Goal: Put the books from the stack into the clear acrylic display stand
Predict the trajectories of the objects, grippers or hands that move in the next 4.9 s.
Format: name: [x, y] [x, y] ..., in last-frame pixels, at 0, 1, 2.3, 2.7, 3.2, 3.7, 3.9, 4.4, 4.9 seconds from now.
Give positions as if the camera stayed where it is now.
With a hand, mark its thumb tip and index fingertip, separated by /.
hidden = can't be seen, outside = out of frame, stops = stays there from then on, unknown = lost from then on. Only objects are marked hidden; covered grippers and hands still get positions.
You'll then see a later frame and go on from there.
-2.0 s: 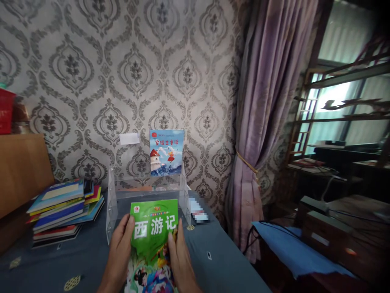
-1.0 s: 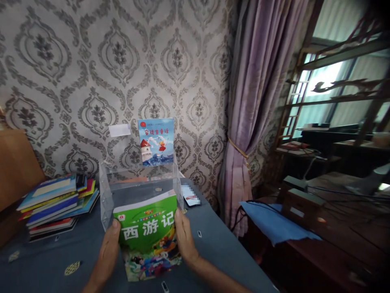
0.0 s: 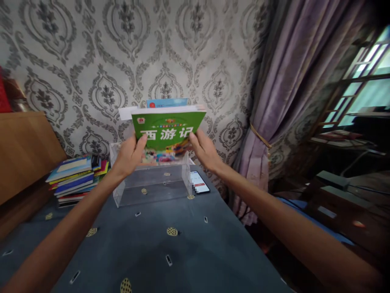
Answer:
left hand: [147, 136]/[149, 134] [154, 130]/[157, 135] [151, 143]/[151, 149] [151, 144]/[151, 148] [152, 144]/[150, 145] [152, 140]/[151, 137] [152, 140]/[151, 138] [152, 140]/[150, 135] [152, 142]/[148, 138]
right hand: [189, 135]/[184, 137] [184, 131]/[183, 135] [185, 143]/[185, 139] [185, 143]/[185, 140] [185, 141]/[185, 139] [181, 127]/[179, 123] [181, 128]/[179, 124] [182, 130]/[179, 125] [184, 136]/[182, 127]

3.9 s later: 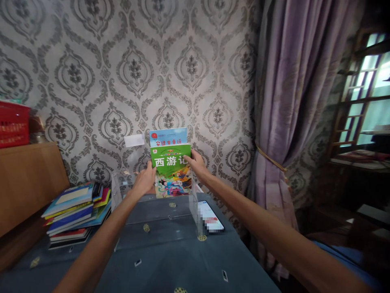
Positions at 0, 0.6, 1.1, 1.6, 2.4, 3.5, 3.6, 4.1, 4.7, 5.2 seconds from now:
blue little carp picture book: [69, 199] [69, 199] [69, 199] [69, 199] [71, 197] [61, 229] [59, 244] outside outside outside
left hand: [155, 169]/[154, 166] [154, 169]/[153, 164] [155, 171]/[151, 167] [150, 183]/[148, 173] [80, 204]/[80, 197] [45, 267]/[57, 257] outside/[49, 280] outside outside outside
right hand: [184, 156]/[182, 152] [185, 158]/[182, 153] [188, 164]/[185, 154] [190, 176]/[190, 163] [181, 260]/[174, 248] [179, 262]/[171, 259] [179, 262]/[171, 260] [179, 264]/[171, 263] [182, 268]/[172, 265] [182, 279]/[172, 275]

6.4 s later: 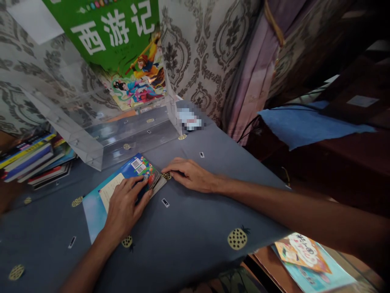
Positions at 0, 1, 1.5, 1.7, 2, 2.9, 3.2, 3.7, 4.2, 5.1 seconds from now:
right hand: [170, 173]/[160, 175] [172, 180]/[165, 190] [177, 175]/[160, 176] [177, 175]/[160, 175] [178, 175]/[163, 181] [176, 178]/[170, 188] [178, 176]/[161, 175] [178, 175]/[163, 183] [172, 180]/[161, 188] [178, 177]/[158, 175]

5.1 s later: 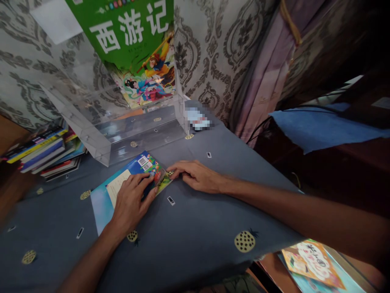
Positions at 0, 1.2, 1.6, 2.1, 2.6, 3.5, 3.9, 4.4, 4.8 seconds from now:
right hand: [184, 175]/[164, 173] [182, 177]/[169, 183] [185, 176]/[164, 173] [185, 176]/[168, 182] [185, 176]/[165, 173] [181, 178]/[167, 186] [184, 176]/[164, 173] [184, 175]/[164, 172] [182, 176]/[166, 183]

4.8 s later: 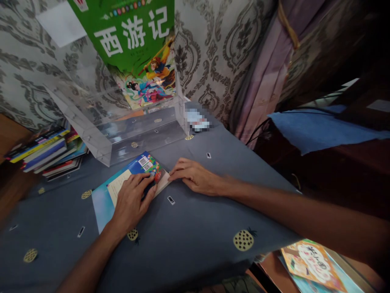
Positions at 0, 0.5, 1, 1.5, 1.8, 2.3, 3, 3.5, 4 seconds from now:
blue little carp picture book: [129, 186] [129, 185] [131, 191] [134, 206] [134, 198] [132, 193] [131, 193] [126, 192] [127, 194]
left hand: [155, 185]/[156, 178] [158, 189]/[157, 180] [123, 187]/[122, 177] [115, 214]/[114, 210] [115, 211]/[114, 211] [114, 205]/[113, 207] [122, 205]/[123, 195] [150, 225]/[150, 203] [143, 219]/[151, 203]
right hand: [182, 176]/[167, 183] [182, 175]/[167, 182] [178, 189]/[166, 188] [157, 181]/[148, 169] [149, 173]/[141, 162] [145, 168]/[138, 160] [145, 168]/[141, 157] [144, 178]/[138, 158] [148, 186]/[137, 158]

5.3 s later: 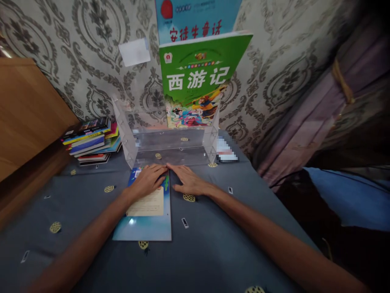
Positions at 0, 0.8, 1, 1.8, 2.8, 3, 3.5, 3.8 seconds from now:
blue little carp picture book: [146, 201] [144, 202] [145, 202] [151, 235] outside [152, 272] [158, 203] [163, 227]
left hand: [164, 177]/[169, 170] [164, 254]/[175, 231] [154, 238]/[164, 226] [133, 234]/[136, 213] outside/[126, 289] outside/[126, 261] [131, 203]/[134, 189] [149, 215]/[151, 208]
right hand: [173, 186]/[166, 164] [161, 192]/[161, 168] [158, 189]/[161, 170] [164, 216]/[167, 192] outside/[179, 245] [189, 264]/[177, 233] [180, 229]/[188, 235] [184, 243]/[191, 254]

